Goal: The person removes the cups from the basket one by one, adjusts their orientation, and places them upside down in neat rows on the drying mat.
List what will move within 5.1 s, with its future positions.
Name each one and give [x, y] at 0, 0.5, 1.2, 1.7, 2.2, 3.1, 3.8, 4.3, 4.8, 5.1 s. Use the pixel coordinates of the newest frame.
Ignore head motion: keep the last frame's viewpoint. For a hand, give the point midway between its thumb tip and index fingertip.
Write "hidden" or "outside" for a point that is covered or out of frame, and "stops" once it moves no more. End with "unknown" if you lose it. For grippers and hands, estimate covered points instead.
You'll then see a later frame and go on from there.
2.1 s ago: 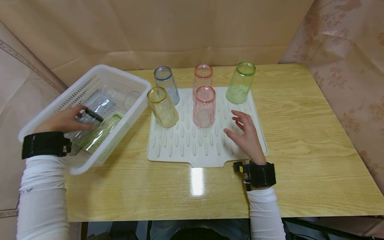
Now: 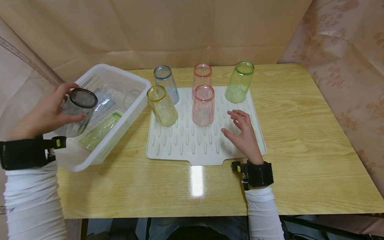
dark gray transparent cup: [78, 113] [82, 109] [92, 105] [106, 108] [124, 108] [165, 120] [197, 121] [204, 122] [207, 123] [207, 121]
left hand: [82, 103] [86, 101] [93, 100] [106, 103] [124, 105] [166, 115] [200, 117] [207, 119] stops
right hand: [226, 122] [225, 122] [223, 123] [218, 125] [212, 127] [211, 126] [205, 131] [203, 127] stops

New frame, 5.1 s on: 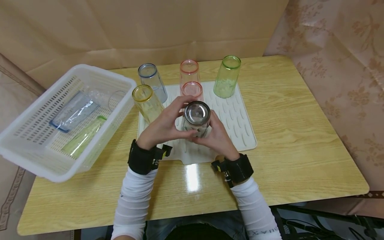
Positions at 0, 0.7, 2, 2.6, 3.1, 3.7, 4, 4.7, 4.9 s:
dark gray transparent cup: [196, 119] [210, 114] [236, 96] stops
left hand: [197, 116] [185, 115] [163, 130] [159, 131] [160, 131] [161, 132] [160, 133] [155, 135] [150, 136]
right hand: [194, 123] [207, 117] [234, 97] [234, 97] [231, 99] [231, 98] [230, 98] [242, 108] [245, 110]

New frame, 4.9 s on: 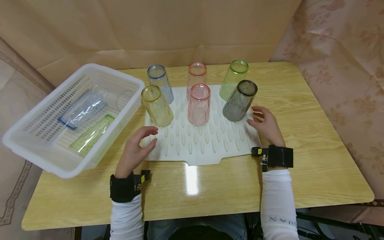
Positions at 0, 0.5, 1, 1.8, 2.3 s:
left hand: [158, 136] [129, 126] [105, 109] [76, 101] [74, 106]

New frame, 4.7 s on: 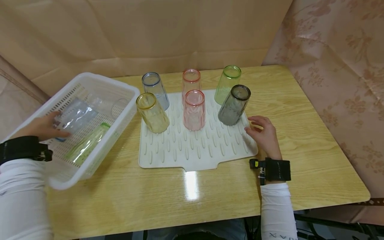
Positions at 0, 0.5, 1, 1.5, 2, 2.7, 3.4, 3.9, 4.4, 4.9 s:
blue transparent cup: [75, 119] [75, 113] [75, 107] [82, 102] [90, 111] [98, 126] [120, 135] [133, 137] [149, 139] [159, 140]
right hand: [248, 124] [247, 124] [248, 125] [248, 126] [249, 127] [248, 127] [246, 128] [239, 129] [229, 130] [218, 132]

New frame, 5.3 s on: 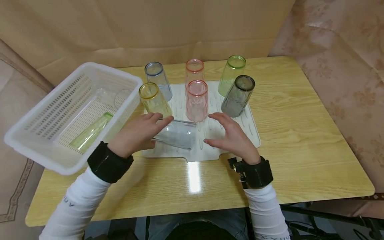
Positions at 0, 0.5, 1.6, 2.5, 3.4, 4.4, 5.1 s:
blue transparent cup: [173, 133] [185, 137] [197, 137] [213, 124] [226, 123] [203, 129] [183, 126]
left hand: [163, 133] [175, 133] [189, 130] [181, 124] [198, 126] [204, 124] [183, 122]
right hand: [207, 129] [193, 133] [195, 136] [218, 130] [228, 128] [204, 133] [197, 130]

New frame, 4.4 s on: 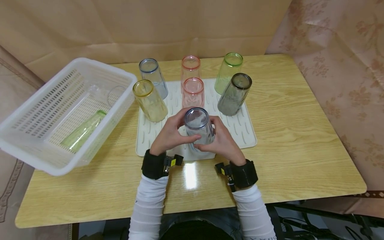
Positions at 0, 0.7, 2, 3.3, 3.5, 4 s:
blue transparent cup: [199, 128] [179, 126] [149, 127] stops
left hand: [200, 123] [179, 121] [147, 122] [116, 119] [97, 106] [86, 91]
right hand: [200, 132] [193, 129] [219, 124] [223, 130] stops

